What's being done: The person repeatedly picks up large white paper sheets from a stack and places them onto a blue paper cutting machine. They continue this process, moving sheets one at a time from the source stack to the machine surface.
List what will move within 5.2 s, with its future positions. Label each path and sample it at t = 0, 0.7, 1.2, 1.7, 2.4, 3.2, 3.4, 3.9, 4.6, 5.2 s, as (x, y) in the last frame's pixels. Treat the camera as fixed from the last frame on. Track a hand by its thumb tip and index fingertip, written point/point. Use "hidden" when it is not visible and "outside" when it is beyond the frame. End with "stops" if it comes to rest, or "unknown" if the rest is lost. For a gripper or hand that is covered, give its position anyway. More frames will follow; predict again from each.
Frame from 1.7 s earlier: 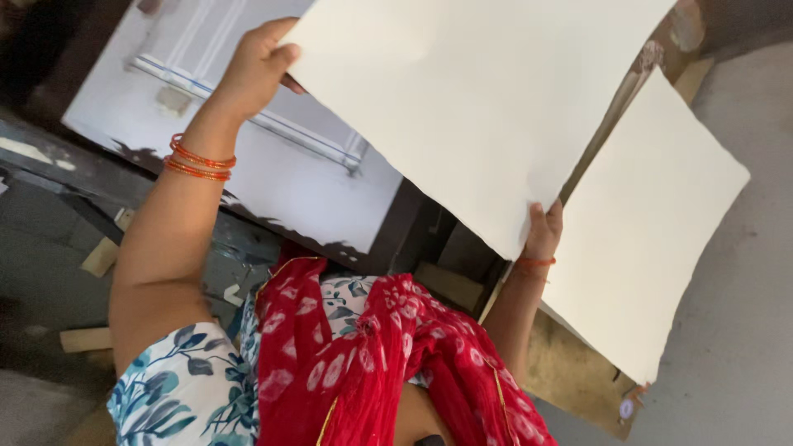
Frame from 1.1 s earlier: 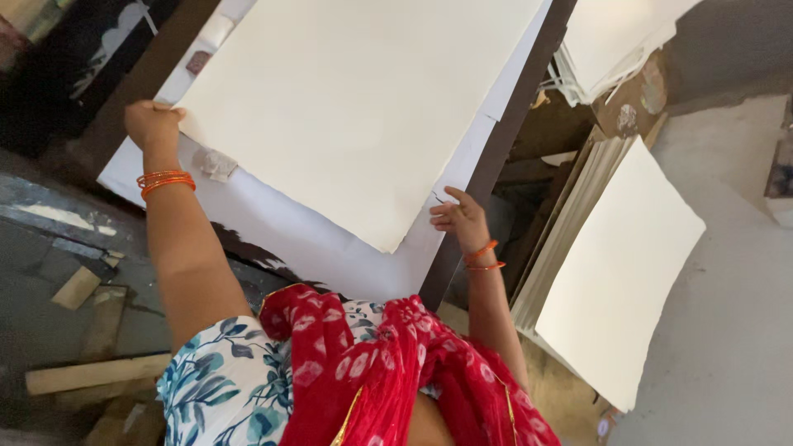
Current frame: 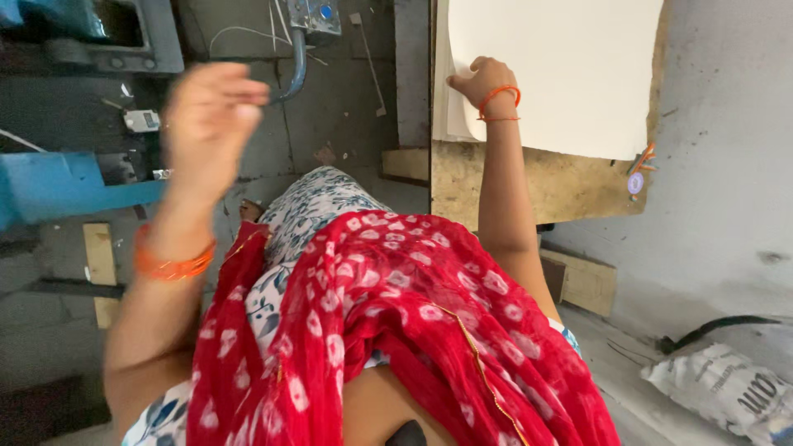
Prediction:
large white paper sheet: (558, 59) (584, 64) (542, 10) outside outside hidden hidden hidden hidden outside
large white paper sheet: hidden hidden outside outside outside outside (575, 24) (601, 48) outside outside
left hand: (258, 115)/(245, 78) (459, 122)/(455, 106) (373, 134)/(380, 125) (21, 13)/outside outside outside (211, 138)/(193, 85) (471, 129)/(474, 114) (467, 126)/(473, 113) outside
right hand: (448, 83)/(474, 81) (458, 84)/(475, 83) (557, 173)/(567, 176) (465, 60)/(473, 27) (234, 59)/(231, 26) (473, 60)/(503, 55) (465, 73)/(487, 71) (486, 80)/(494, 86) (537, 112)/(544, 102) (466, 54)/(476, 14)

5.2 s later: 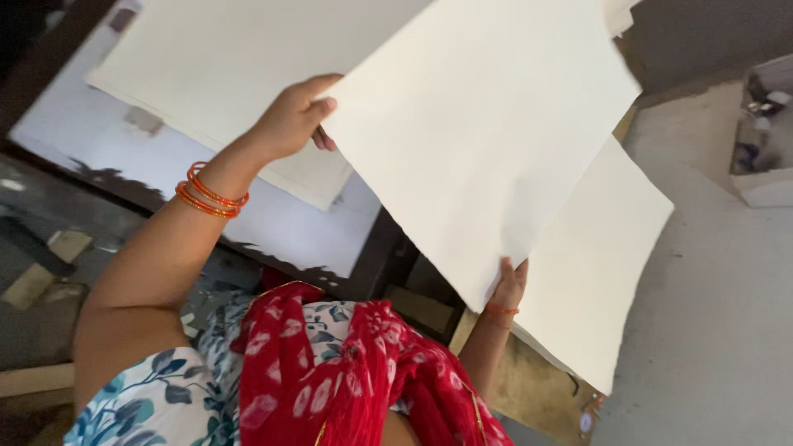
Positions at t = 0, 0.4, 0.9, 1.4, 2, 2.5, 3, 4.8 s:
large white paper sheet: (483, 124) (310, 22) (281, 13) (281, 13) (281, 13) (281, 13) (281, 13) hidden
large white paper sheet: (595, 260) (595, 260) (595, 260) (564, 263) (560, 316) (533, 271) (510, 192) hidden
large white paper sheet: hidden hidden hidden hidden hidden hidden (595, 262) (544, 305)
left hand: (333, 101)/(351, 83) (142, 36)/(128, 33) (84, 55)/(30, 20) unknown
right hand: (505, 261)/(518, 245) (378, 144)/(383, 131) (487, 217)/(496, 221) (487, 270)/(489, 278) (481, 277)/(482, 284) (518, 365)/(534, 369) (501, 311)/(517, 300) (478, 279)/(493, 283)

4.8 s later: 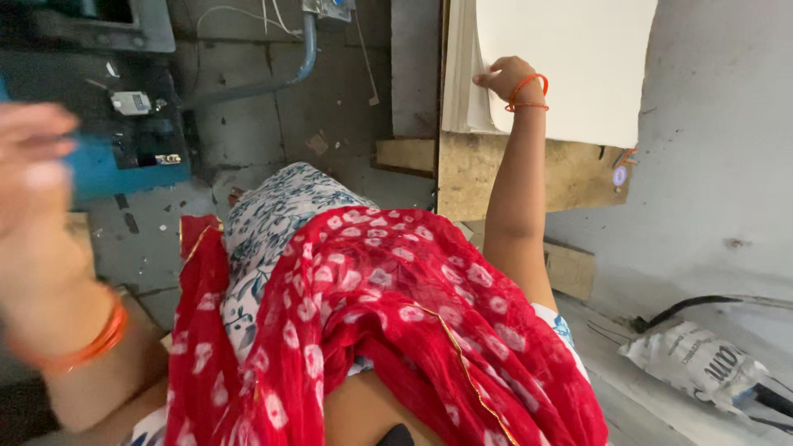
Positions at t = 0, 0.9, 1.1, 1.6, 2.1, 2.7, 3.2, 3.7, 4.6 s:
large white paper sheet: (567, 59) (571, 67) (565, 35) outside outside outside outside stops
large white paper sheet: hidden hidden hidden outside outside outside outside (574, 52) (574, 25)
right hand: (476, 79)/(496, 70) (471, 97)/(489, 80) (563, 120)/(571, 109) (530, 140)/(541, 116) outside (222, 44)/(217, 11) (487, 9)/(524, 0) (481, 80)/(494, 76) (604, 150)/(618, 147)

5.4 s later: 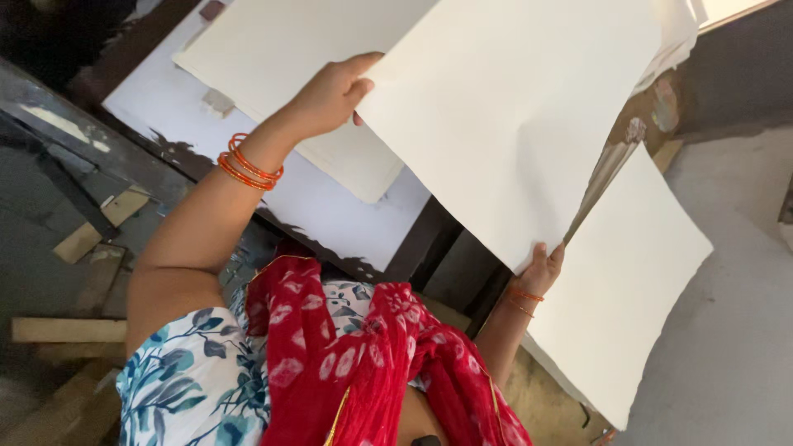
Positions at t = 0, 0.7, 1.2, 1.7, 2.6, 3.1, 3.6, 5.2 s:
large white paper sheet: (508, 105) (354, 26) (281, 46) (281, 46) (281, 46) (281, 46) hidden hidden
large white paper sheet: (619, 285) (619, 285) (619, 285) (606, 298) (638, 327) (631, 305) (540, 128) hidden
large white paper sheet: hidden hidden hidden hidden hidden hidden (625, 288) (592, 319)
left hand: (371, 84)/(390, 56) (198, 48)/(182, 44) unknown
right hand: (540, 244)/(555, 230) (417, 172)/(417, 161) (530, 268)/(550, 279) (522, 286)/(528, 291) (509, 278)/(523, 283) (556, 410)/(562, 415) (535, 268)/(544, 254) (518, 285)/(529, 303)

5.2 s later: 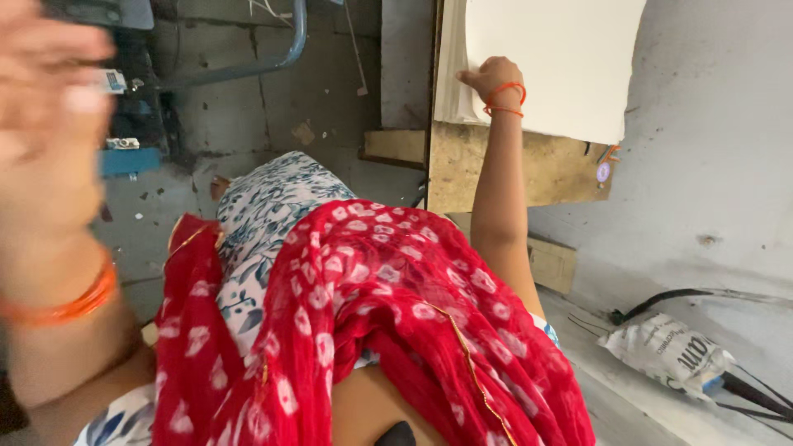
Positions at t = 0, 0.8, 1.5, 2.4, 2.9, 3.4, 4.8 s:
large white paper sheet: (555, 59) (563, 75) (507, 23) outside outside stops
large white paper sheet: hidden hidden (435, 34) (435, 34) (435, 34) (565, 17) (611, 51)
left hand: (147, 139)/(103, 87) (454, 117)/(449, 101) (345, 90)/(353, 75) outside outside unknown
right hand: (460, 76)/(482, 86) (451, 89)/(471, 94) (521, 171)/(526, 159) outside outside (396, 69)/(433, 20) (486, 41)/(496, 43)

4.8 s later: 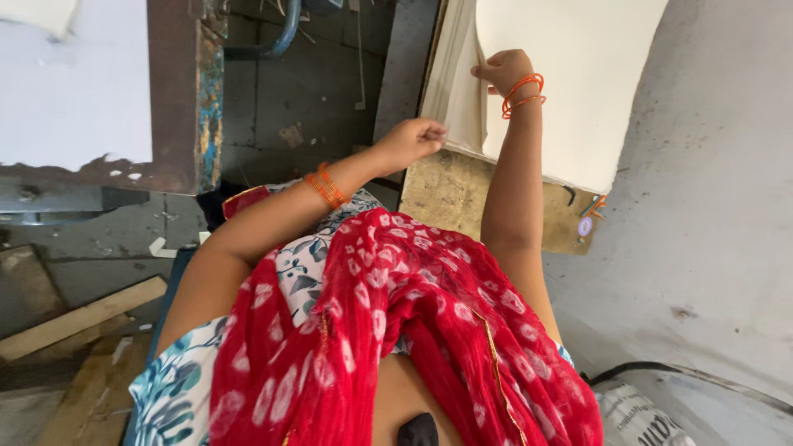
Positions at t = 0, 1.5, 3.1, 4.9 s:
left hand: (439, 145)/(443, 133) (382, 116)/(392, 107) outside unknown
right hand: (474, 69)/(483, 74) (552, 190)/(570, 189) outside (418, 95)/(458, 84)

